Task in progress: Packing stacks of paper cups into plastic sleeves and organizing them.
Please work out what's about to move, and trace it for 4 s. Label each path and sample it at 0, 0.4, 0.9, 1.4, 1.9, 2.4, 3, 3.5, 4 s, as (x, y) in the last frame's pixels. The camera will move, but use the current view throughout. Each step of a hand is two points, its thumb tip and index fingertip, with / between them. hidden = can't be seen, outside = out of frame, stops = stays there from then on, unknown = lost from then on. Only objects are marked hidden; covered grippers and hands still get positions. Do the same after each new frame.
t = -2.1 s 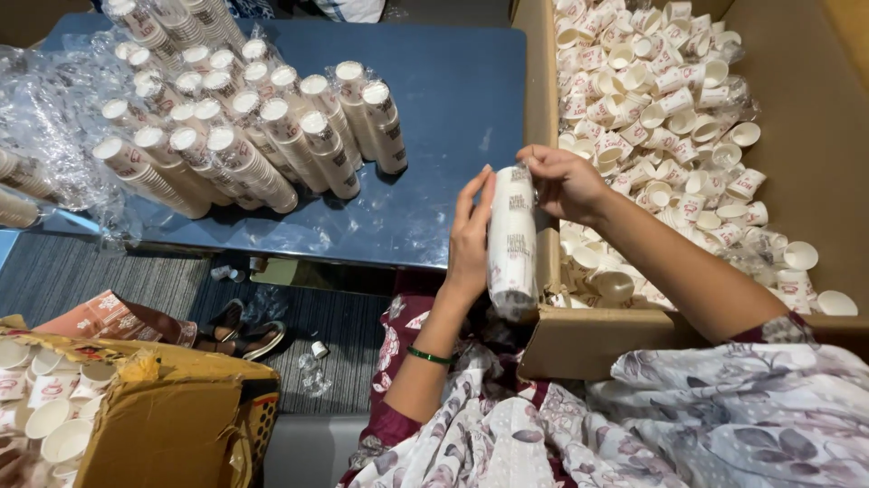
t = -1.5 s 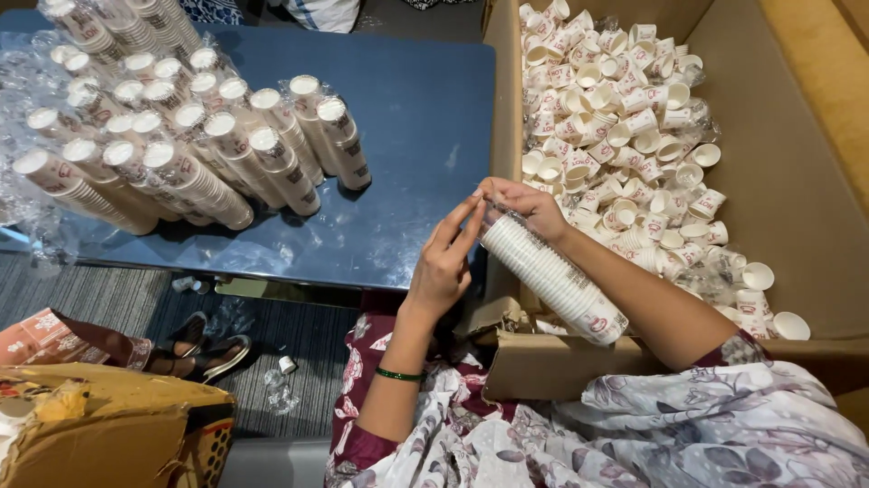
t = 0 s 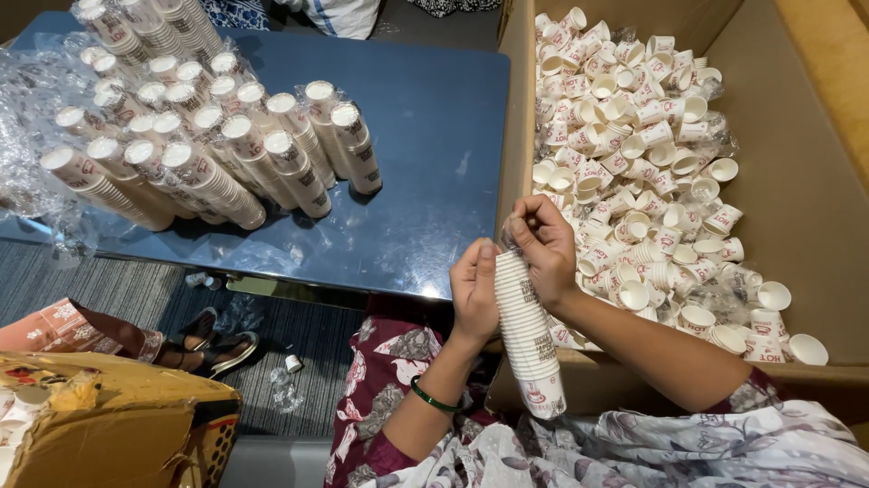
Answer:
plastic-sleeved stack of paper cups: (527, 332) (513, 346) (510, 350) (509, 346) (502, 320) (500, 332) (508, 337) (512, 329) (549, 285)
left hand: (489, 247)/(503, 269) (461, 236)/(495, 272) (507, 254)/(511, 280) (487, 246)/(512, 264) (443, 238)/(471, 250) (458, 235)/(481, 249) (492, 236)/(503, 251) (487, 234)/(506, 258) (527, 260)/(522, 226)
right hand: (517, 219)/(518, 219) (503, 226)/(509, 221) (493, 231)/(501, 225) (531, 181)/(536, 180) (499, 226)/(494, 212) (498, 225)/(495, 214) (500, 216)/(491, 209) (508, 203)/(487, 200) (550, 172)/(520, 174)

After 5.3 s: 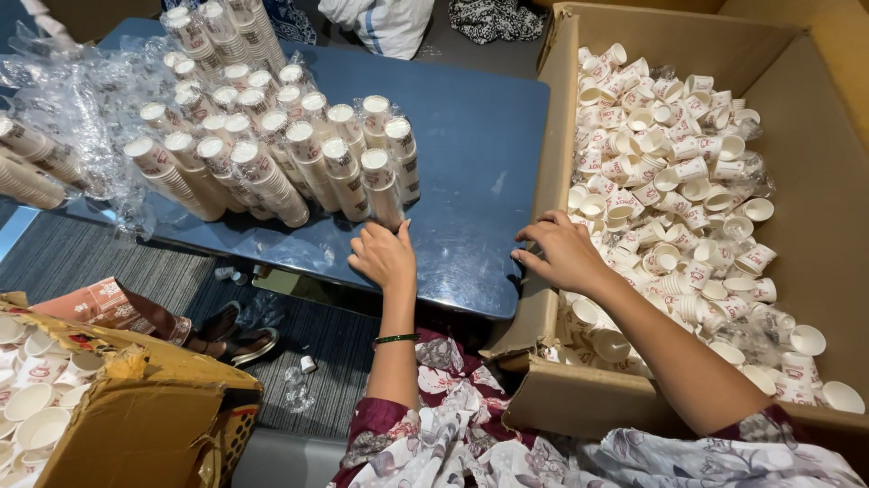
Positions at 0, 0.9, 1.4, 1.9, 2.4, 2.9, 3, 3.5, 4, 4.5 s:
unwrapped stack of nested paper cups: hidden hidden hidden hidden hidden (627, 256) (627, 256) (612, 234) (623, 237) (634, 248)
white paper cup with red print: hidden hidden hidden hidden (670, 249) (686, 243) (688, 243) (732, 204) (691, 218) (688, 208)
white paper cup with red print: hidden hidden hidden hidden hidden (649, 271) (650, 270) (677, 207) (648, 224) hidden
left hand: (409, 223)/(367, 224) (635, 286)/(638, 262) (621, 289)/(631, 258) (622, 289)/(632, 267) (622, 280)/(634, 231) (636, 289)/(636, 233) (637, 287)/(634, 230) (619, 254)/(605, 222) (627, 257)/(614, 218) (643, 271)/(626, 225)
right hand: (513, 255)/(521, 241) (571, 214)/(566, 200) (583, 217)/(578, 200) (613, 293)/(603, 276) (649, 275)/(637, 246) (662, 272)/(646, 243) (665, 270)/(648, 242) (700, 219)/(693, 198) (665, 226)/(659, 206) (689, 205)/(661, 185)

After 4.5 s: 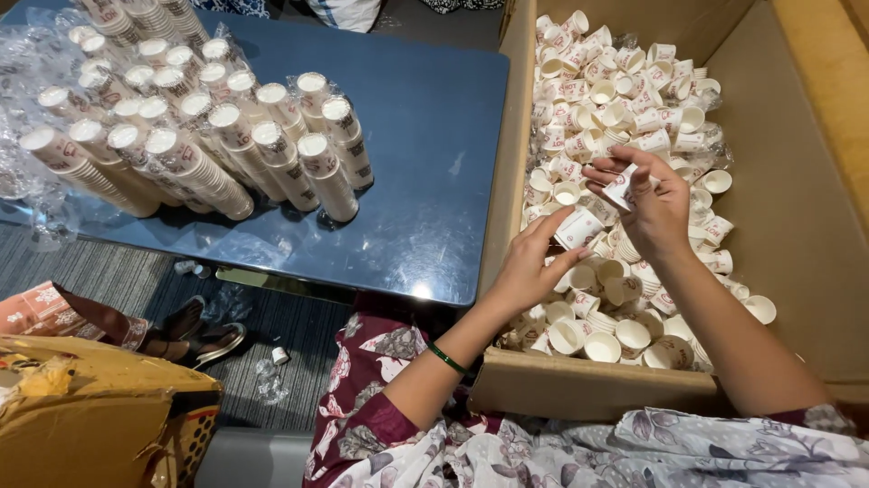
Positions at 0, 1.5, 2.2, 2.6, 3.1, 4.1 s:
unwrapped stack of nested paper cups: (577, 229) (599, 246) (573, 224) (571, 232) (578, 237) (564, 226)
left hand: (585, 251)/(569, 207) (597, 265)/(598, 224) (578, 241)/(557, 199) (580, 244)/(568, 210) (587, 251)/(577, 216) (576, 239)/(556, 201)
right hand: (626, 185)/(602, 165) (615, 204)/(626, 200) (605, 219)/(601, 205) (578, 256)/(563, 243) (550, 336)/(551, 330) (611, 223)/(606, 199)

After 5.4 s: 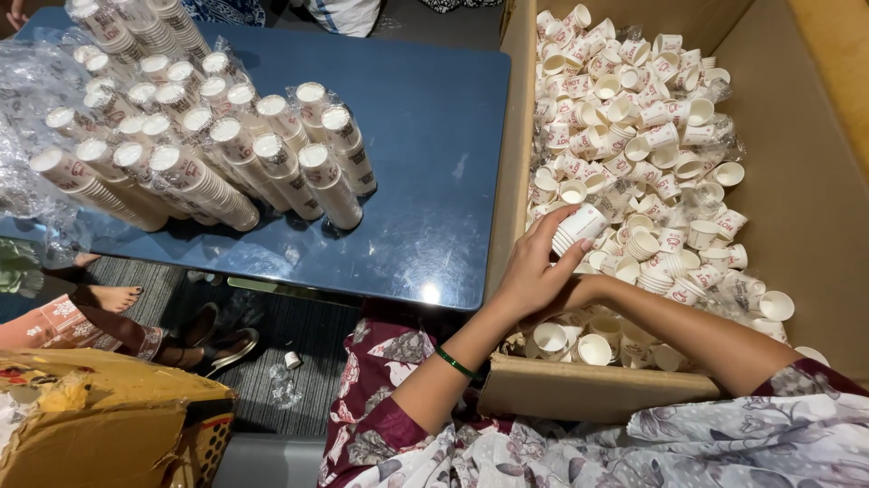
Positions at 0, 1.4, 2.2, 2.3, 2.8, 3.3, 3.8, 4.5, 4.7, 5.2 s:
unwrapped stack of nested paper cups: (577, 230) (563, 218) (574, 220) (578, 216) (574, 224) (581, 230) (572, 220) (578, 225) (588, 231) (591, 236)
white paper cup with red print: hidden (633, 169) (608, 194) (599, 198) hidden hidden hidden hidden hidden hidden
left hand: (585, 243)/(575, 208) (569, 229)/(554, 201) (573, 233)/(563, 203) (575, 232)/(565, 195) (578, 238)/(568, 204) (585, 243)/(577, 207) (575, 232)/(564, 200) (587, 237)/(575, 210) (592, 241)/(579, 216) (598, 248)/(587, 224)
right hand: (558, 275)/(549, 269) (610, 197)/(609, 153) (618, 178)/(577, 180) (612, 185)/(572, 191) (571, 229)/(557, 220) (576, 229)/(576, 207) (629, 184)/(590, 174) (595, 244)/(569, 194) (583, 262)/(572, 242) (583, 253)/(575, 242)

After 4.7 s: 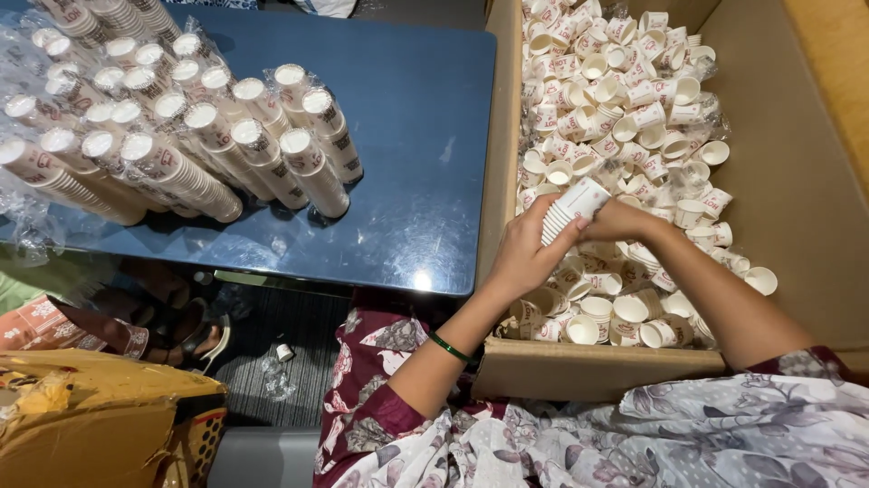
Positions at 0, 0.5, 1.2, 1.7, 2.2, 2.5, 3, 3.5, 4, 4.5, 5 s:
unwrapped stack of nested paper cups: (573, 210) (576, 216) (565, 209) (568, 210) (564, 206) (558, 203) (561, 208) (574, 212) (585, 216) (595, 217) (606, 213)
left hand: (578, 220)/(565, 196) (584, 227)/(572, 203) (570, 218)/(563, 202) (571, 216)/(565, 202) (570, 215)/(563, 200) (561, 212)/(554, 195) (570, 210)/(545, 177) (584, 220)/(572, 200) (592, 225)/(579, 204) (601, 234)/(587, 185) (593, 232)/(593, 184)
right hand: (570, 243)/(558, 224) (569, 235)/(561, 224) (594, 204)/(593, 188) (577, 224)/(572, 203) (578, 260)/(574, 248) (593, 163)/(580, 145) (593, 194)/(575, 168) (552, 272)/(553, 260) (633, 141)/(620, 162) (608, 181)/(603, 204) (670, 214)/(619, 169)

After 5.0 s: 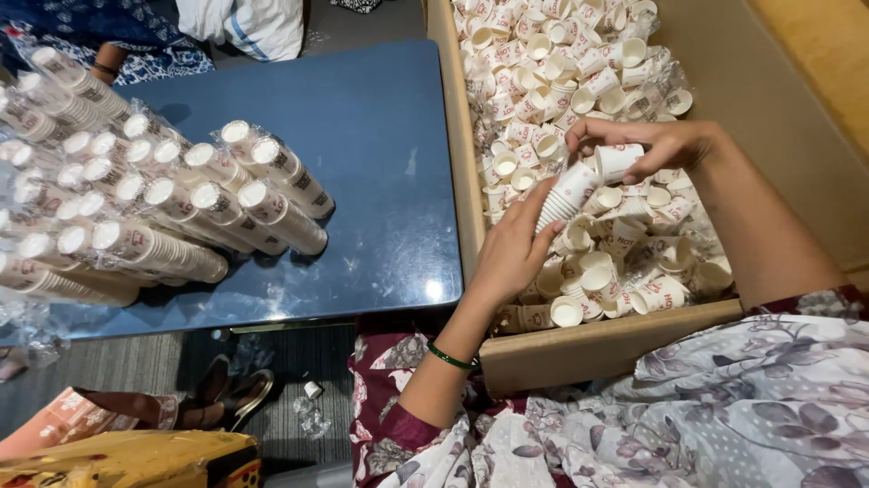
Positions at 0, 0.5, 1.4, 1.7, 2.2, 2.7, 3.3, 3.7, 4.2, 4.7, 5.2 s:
unwrapped stack of nested paper cups: (565, 198) (576, 193) (558, 187) (570, 188) (559, 177) (551, 178) (559, 177) (562, 183) (562, 181) (504, 163) (422, 216)
short stack of paper cups: hidden hidden hidden (590, 103) (570, 141) hidden hidden hidden hidden hidden hidden
left hand: (557, 219)/(546, 173) (562, 225)/(561, 172) (553, 210)/(545, 170) (560, 211)/(552, 171) (555, 203)/(518, 161) (548, 220)/(529, 162) (555, 219)/(536, 161) (560, 218)/(546, 161) (565, 220)/(533, 159) (523, 210)/(488, 167) (449, 238)/(406, 220)
right hand: (628, 185)/(570, 152) (560, 130)/(519, 162) (583, 150)/(570, 147) (606, 100)/(587, 77) (582, 154)/(556, 116) (569, 168)/(543, 128) (556, 202)/(552, 189) (605, 121)/(604, 117) (615, 103)/(607, 130) (571, 178)/(564, 169) (565, 182)/(563, 170)

